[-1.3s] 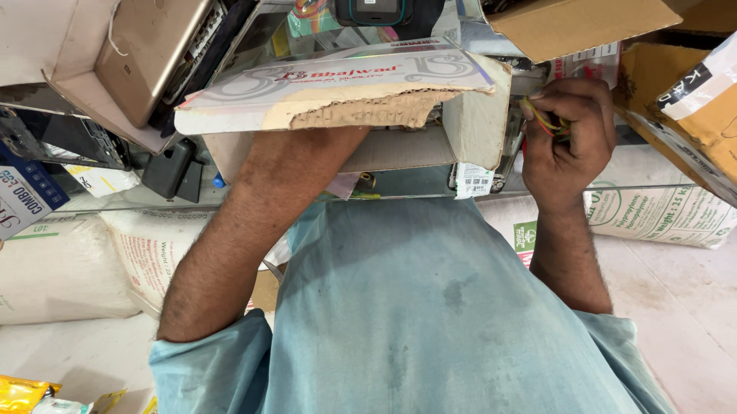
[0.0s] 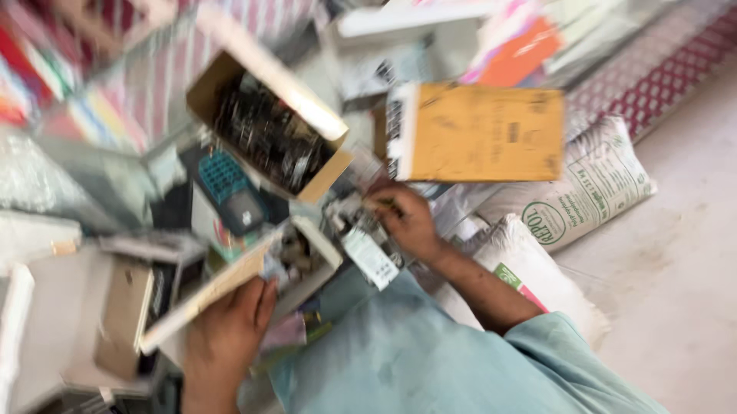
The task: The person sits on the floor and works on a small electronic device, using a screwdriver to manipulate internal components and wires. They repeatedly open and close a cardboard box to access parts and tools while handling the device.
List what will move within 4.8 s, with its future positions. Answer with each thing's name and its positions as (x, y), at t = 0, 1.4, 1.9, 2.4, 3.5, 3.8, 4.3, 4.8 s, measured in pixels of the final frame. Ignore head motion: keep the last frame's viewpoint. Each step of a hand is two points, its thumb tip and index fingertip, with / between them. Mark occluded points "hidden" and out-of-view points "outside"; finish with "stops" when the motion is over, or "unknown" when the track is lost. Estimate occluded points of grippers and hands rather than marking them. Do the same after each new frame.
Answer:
white Bhajwad cardboard box with torn lid: (259, 287) (302, 236) (281, 253) (279, 247) (283, 303) (286, 297) (281, 289) (282, 289)
bunch of coloured rubber bands: (391, 207) (429, 163) (409, 182) (413, 195) (401, 214) (403, 213) stops
left hand: (274, 288)/(259, 290) (297, 251)/(306, 251) (273, 259)/(286, 275) (256, 264)/(265, 239) (292, 289)/(285, 263) (294, 285)/(282, 260) (287, 288)/(278, 271) (275, 298)/(274, 281)
right hand: (380, 208)/(376, 197) (415, 165)/(416, 158) (397, 178)/(396, 174) (400, 190)/(408, 193) (388, 211)/(396, 210) stops

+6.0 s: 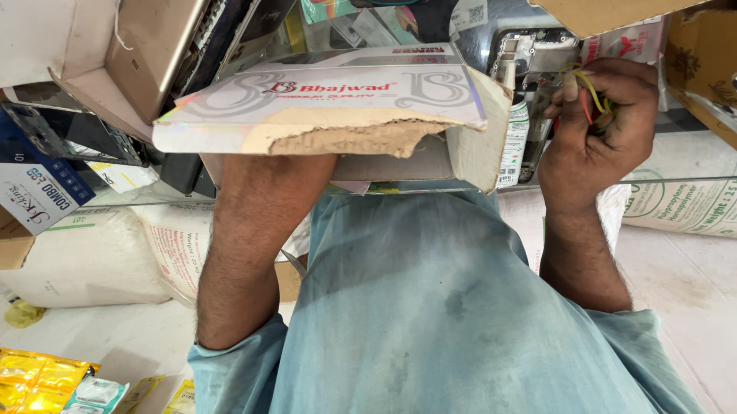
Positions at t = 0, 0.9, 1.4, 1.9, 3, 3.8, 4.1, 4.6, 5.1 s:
white Bhajwad cardboard box with torn lid: (343, 124) (322, 124) (332, 123) (354, 138) (310, 177) stops
bunch of coloured rubber bands: (591, 98) (596, 103) (602, 122) (638, 194) (378, 217) (396, 233) (386, 232) (409, 209) (402, 229)
thin dark metal strip: hidden hidden hidden (370, 131) (322, 170) (315, 215) (310, 222) (261, 212) (270, 198)
crumpled beige scrap with red band: (423, 85) (423, 85) (423, 85) (423, 85) (432, 114) (432, 161) (428, 167) (438, 130) (452, 135)
left hand: (324, 121)/(331, 101) (326, 97)/(328, 91) (323, 89)/(324, 91) (323, 142)/(310, 146) (286, 196)/(272, 204) (294, 226)/(270, 215) (282, 232)/(257, 221) (236, 235)/(206, 229) (249, 226)/(220, 220)
right hand: (575, 80)/(593, 82) (577, 82)/(594, 84) (594, 101)/(603, 101) (648, 199)/(666, 176) (358, 228)/(354, 208) (356, 218)/(370, 216) (360, 224)/(378, 226) (381, 205)/(406, 221) (390, 214)/(388, 168)

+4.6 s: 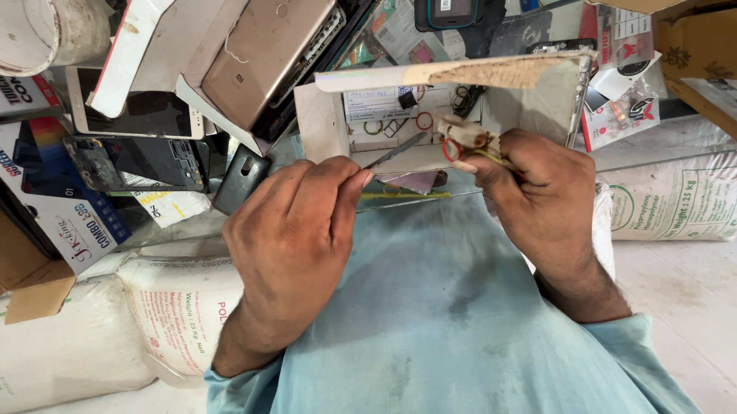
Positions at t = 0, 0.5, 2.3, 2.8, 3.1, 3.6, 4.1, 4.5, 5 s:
white Bhajwad cardboard box with torn lid: (440, 115) (440, 115) (440, 115) (440, 115) (440, 115) (440, 115) (440, 115) (440, 115) (432, 84)
bunch of coloured rubber bands: (497, 159) (502, 168) (486, 218) (490, 219) (486, 216) (488, 212) (471, 216) stops
crumpled beige scrap with red band: (463, 136) (484, 133) (463, 111) stops
right hand: (471, 159)/(493, 172) (494, 153)/(481, 120) (485, 188)/(472, 216) (486, 190)/(474, 218) (483, 186)/(470, 213) (484, 187)/(471, 209) (462, 197)/(456, 217) (465, 193)/(460, 213) (463, 195)/(465, 216)

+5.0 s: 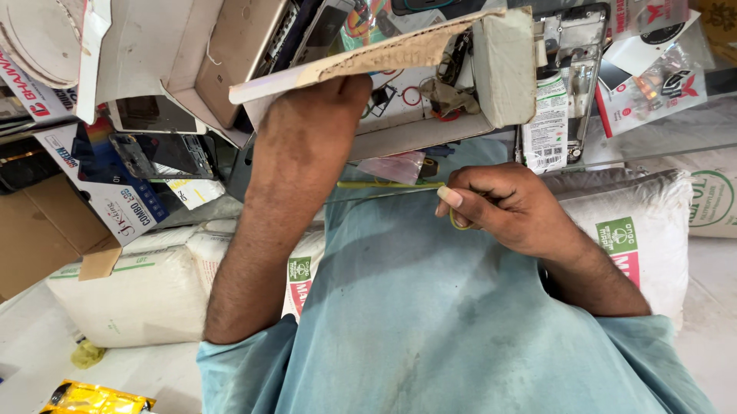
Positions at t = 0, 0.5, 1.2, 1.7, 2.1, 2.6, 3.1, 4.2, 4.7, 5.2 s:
bunch of coloured rubber bands: (462, 217) (460, 214) (464, 214) (467, 213) (458, 210) (610, 179) (657, 102) (569, 166) (554, 165) (506, 183)
left hand: (344, 106)/(352, 90) (377, 100)/(376, 97) (351, 123)/(359, 102) (317, 197)/(306, 185) (346, 201)/(344, 189) (389, 200)/(368, 166) (332, 161)/(338, 129) (354, 104)/(357, 103) (358, 107)/(362, 104) (395, 165)/(381, 153)
right hand: (449, 197)/(455, 217) (444, 195)/(447, 215) (450, 193)/(457, 215) (459, 186)/(455, 207) (447, 186)/(435, 196) (549, 157)/(559, 167) (634, 55)/(611, 43) (548, 146)/(526, 137) (533, 148)/(509, 142) (490, 171)/(466, 174)

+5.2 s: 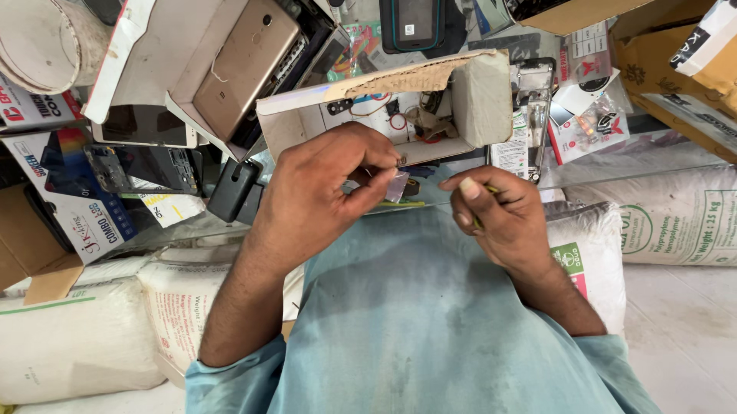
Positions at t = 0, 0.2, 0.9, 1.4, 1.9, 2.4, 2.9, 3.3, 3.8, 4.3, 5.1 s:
bunch of coloured rubber bands: (486, 198) (471, 203) (452, 180) (445, 163) (451, 166) (452, 178) (481, 197) (495, 199) (656, 17) (633, 126) (494, 213)
tiny dark phone component: (401, 162) (402, 164) (393, 178) (361, 168) (374, 172) hidden hidden hidden hidden hidden hidden
left hand: (393, 173)/(382, 162) (394, 179)/(388, 157) (382, 197)/(378, 148) (361, 182)/(348, 142) (371, 188)/(364, 158) (395, 196)/(402, 167) (410, 209)/(438, 172) (429, 211)/(453, 175) (423, 223)/(425, 183) (390, 208)/(383, 181) (364, 250)/(361, 250)
right hand: (472, 187)/(450, 189) (447, 197)/(431, 195) (423, 180)/(419, 174) (415, 148)/(418, 135) (416, 162)/(418, 162) (426, 183)/(420, 180) (445, 203)/(443, 190) (460, 205)/(459, 196) outside (637, 106)/(594, 116) (508, 192)/(491, 193)

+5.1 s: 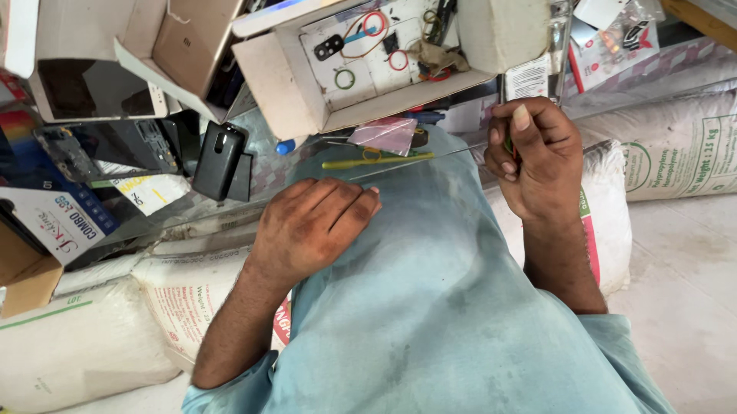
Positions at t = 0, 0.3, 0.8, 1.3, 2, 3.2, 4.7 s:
bunch of coloured rubber bands: (510, 140) (502, 141) (461, 146) (471, 148) (487, 149) hidden (489, 119)
yellow rubber band: (371, 154) (371, 154) (371, 154) (374, 145) (360, 186) hidden (489, 76)
red rubber band: (373, 23) (373, 23) (373, 23) (373, 23) hidden (376, 4) (494, 108)
left hand: (370, 199)/(366, 199) (348, 201)/(354, 192) (369, 172)/(359, 161) (366, 160)/(370, 149) (364, 183)/(354, 177) (368, 42)/(369, 35) (472, 136)/(476, 116)
right hand: (525, 113)/(505, 118) (470, 135)/(474, 126) (416, 161)/(434, 120) (409, 155)/(422, 120) (499, 116)/(471, 126) (497, 102)/(479, 119) (494, 75)/(457, 108)

